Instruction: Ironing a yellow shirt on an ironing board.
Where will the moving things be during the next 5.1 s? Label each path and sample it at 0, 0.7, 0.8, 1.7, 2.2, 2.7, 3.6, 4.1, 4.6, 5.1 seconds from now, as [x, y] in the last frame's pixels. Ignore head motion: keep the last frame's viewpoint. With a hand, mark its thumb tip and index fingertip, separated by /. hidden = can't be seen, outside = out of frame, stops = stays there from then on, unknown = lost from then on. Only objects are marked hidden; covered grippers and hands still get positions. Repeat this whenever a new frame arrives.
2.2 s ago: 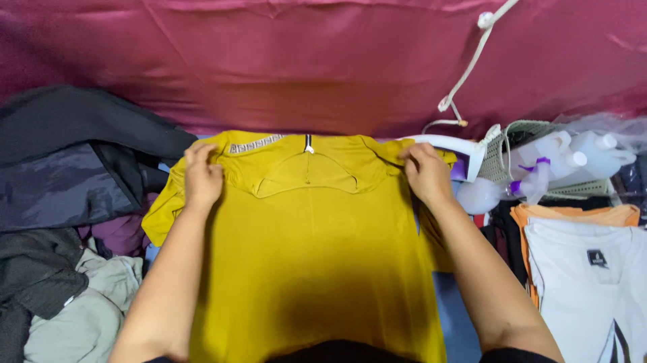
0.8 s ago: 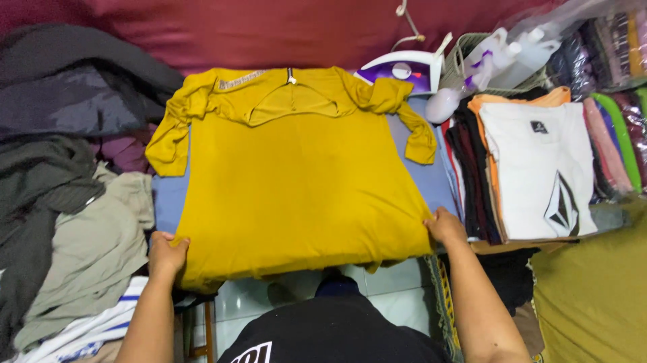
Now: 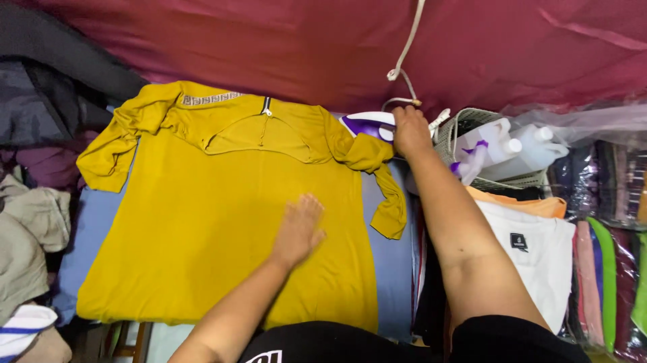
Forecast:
yellow long-sleeved shirt: [241, 212] [241, 212] [241, 212] [253, 204] [251, 203] [240, 192] [228, 205] [225, 210] [214, 209] [200, 220]
purple and white iron: [382, 127] [306, 185] [302, 187] [282, 210] [220, 227] [143, 211] [322, 246] [291, 275] [203, 265] [123, 254]
left hand: [325, 236]/[320, 204] [333, 297]/[345, 263] [311, 281]/[319, 253] [137, 214]/[123, 208] [137, 204]/[127, 201] [138, 204]/[129, 201] [100, 263]/[101, 262] [81, 264]/[80, 264] [76, 263]/[87, 258] [81, 261]/[89, 251]
right hand: [399, 123]/[395, 110] [305, 182]/[313, 166] [302, 188]/[307, 171] [271, 197]/[293, 187] [205, 217]/[230, 209] [120, 202]/[145, 191] [313, 243]/[331, 229] [278, 273]/[300, 260] [184, 263]/[209, 251] [93, 249]/[119, 233]

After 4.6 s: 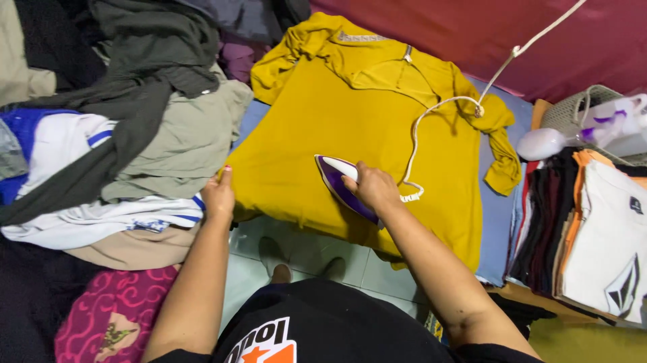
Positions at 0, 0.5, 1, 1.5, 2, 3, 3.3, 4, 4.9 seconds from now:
yellow long-sleeved shirt: [366, 141] [362, 145] [372, 149] [393, 160] [393, 160] [393, 160] [393, 160] [385, 166] [394, 149]
purple and white iron: [349, 187] [285, 163] [272, 174] [438, 219] [400, 227] [427, 214] [496, 232] [513, 227] [513, 227]
left hand: [228, 168]/[230, 168] [233, 167]/[232, 162] [247, 184]/[237, 170] [318, 206]/[301, 168] [310, 212]/[288, 168] [304, 180]/[294, 162] [308, 178]/[296, 166] [289, 148]/[276, 125] [299, 19]/[292, 17]
right hand: [344, 178]/[360, 174] [276, 150]/[292, 143] [263, 172]/[273, 159] [436, 215]/[446, 201] [395, 231]/[402, 214] [427, 204]/[442, 209] [501, 217]/[515, 228] [463, 200]/[472, 198] [537, 126]/[533, 122]

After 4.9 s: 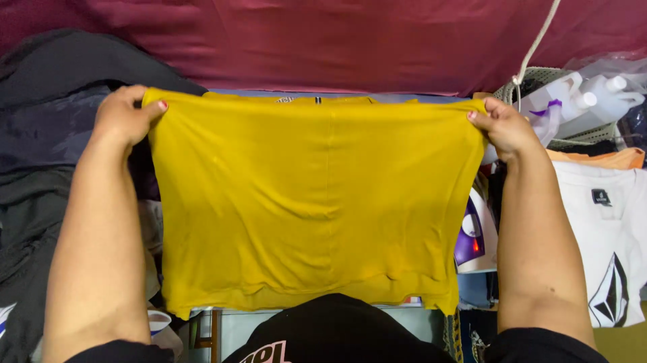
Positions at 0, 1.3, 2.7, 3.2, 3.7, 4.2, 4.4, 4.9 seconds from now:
yellow long-sleeved shirt: [318, 197] [317, 174] [317, 174] [317, 174] [317, 174] [314, 177] [317, 188] [338, 197]
purple and white iron: [475, 234] [475, 234] [475, 234] [475, 234] [475, 234] [475, 234] [475, 234] [481, 215]
blue ironing board cloth: [473, 247] [473, 247] [314, 299] [329, 300] [345, 310] stops
left hand: [163, 104]/[156, 103] [242, 286]/[254, 264] [228, 307]/[232, 299] [224, 299]/[231, 292] [278, 253]/[292, 226] [235, 252]/[241, 232] [232, 270]/[240, 248] [434, 251]/[432, 240]
right hand: [469, 113]/[465, 110] [325, 305]/[322, 278] [413, 285]/[412, 281] [405, 297]/[413, 289] [416, 276]/[416, 249] [426, 237]/[416, 218] [429, 252]/[418, 233] [490, 214]/[503, 197]

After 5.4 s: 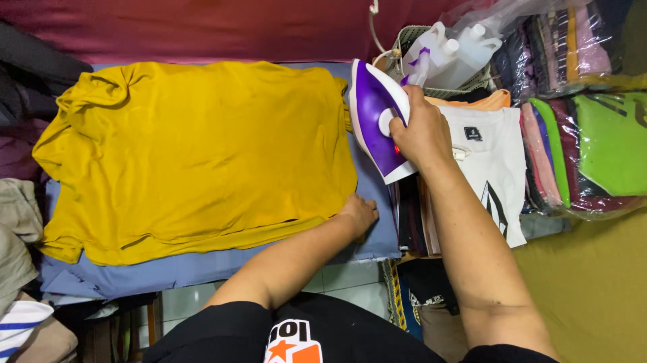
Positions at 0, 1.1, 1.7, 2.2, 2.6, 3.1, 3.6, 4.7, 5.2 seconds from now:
purple and white iron: [384, 121] [320, 156] [230, 133] [239, 197] [270, 139] [306, 195] [325, 139] [198, 225] [190, 140]
left hand: [364, 224]/[373, 214] [238, 236]/[238, 234] [228, 239]/[231, 233] [211, 245]/[214, 236] [238, 250]/[230, 231] [263, 241]/[264, 237] [263, 241]/[264, 239] [87, 248]/[95, 229] [82, 240]/[88, 234]
right hand: [394, 120]/[406, 90] [303, 149]/[320, 141] [206, 129]/[219, 115] [218, 204]/[225, 186] [255, 141]/[263, 125] [298, 203]/[300, 183] [309, 133]/[318, 115] [164, 235]/[173, 215] [147, 129]/[168, 115]

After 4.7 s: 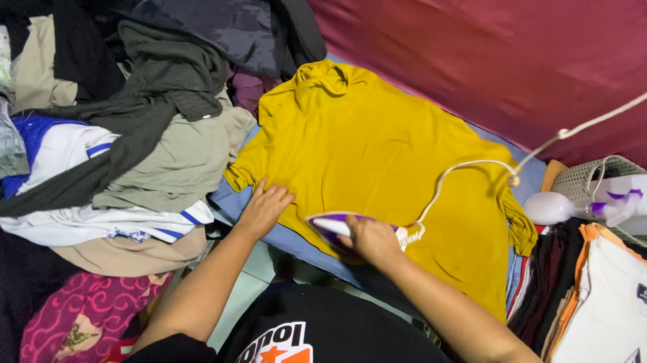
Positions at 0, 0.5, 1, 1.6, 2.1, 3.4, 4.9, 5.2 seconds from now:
yellow long-sleeved shirt: [379, 182] [379, 182] [391, 166] [396, 171] [393, 167] [374, 165] [403, 196] [404, 182]
purple and white iron: [351, 234] [379, 163] [341, 189] [354, 156] [318, 153] [403, 220] [437, 255] [495, 243]
left hand: [279, 206]/[292, 196] [272, 196]/[278, 193] [275, 151]/[275, 146] [270, 144]/[272, 147] [274, 176]/[262, 152] [254, 183]/[244, 179] [354, 249]/[375, 230] [386, 224]/[398, 218]
right hand: [341, 234]/[354, 221] [374, 145]/[392, 142] [339, 186]/[355, 180] [351, 147]/[367, 144] [313, 145]/[327, 138] [398, 212]/[414, 206] [430, 253]/[443, 250] [490, 228]/[504, 226]

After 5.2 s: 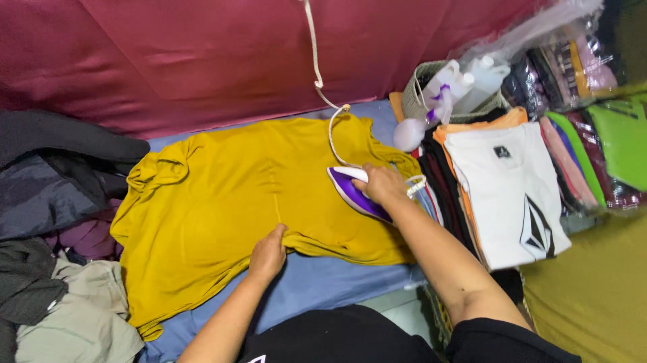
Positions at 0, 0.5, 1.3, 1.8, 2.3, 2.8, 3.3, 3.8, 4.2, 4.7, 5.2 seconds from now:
yellow long-sleeved shirt: [263, 202] [280, 211] [277, 214] [274, 207] [279, 216] [270, 189] [269, 188] [268, 182] [272, 191] [269, 216] [259, 210]
purple and white iron: [364, 194] [354, 109] [360, 103] stops
left hand: [281, 244]/[286, 231] [296, 279]/[297, 269] [300, 266]/[304, 253] [239, 278]/[242, 260] [181, 327]/[192, 308] [167, 225]/[156, 222] [166, 247]/[135, 236] [121, 229]/[110, 226] [170, 231]/[163, 239] [148, 288]/[153, 278] [73, 240]/[82, 231]
right hand: [354, 184]/[365, 173] [347, 111]/[352, 96] [334, 130]/[335, 105] [339, 233]/[342, 222] [409, 249]/[394, 243] [378, 176]/[386, 177] [377, 182]/[382, 180] [376, 175]/[375, 179] [375, 199]/[374, 202] [400, 221]/[398, 219] [409, 165]/[405, 164]

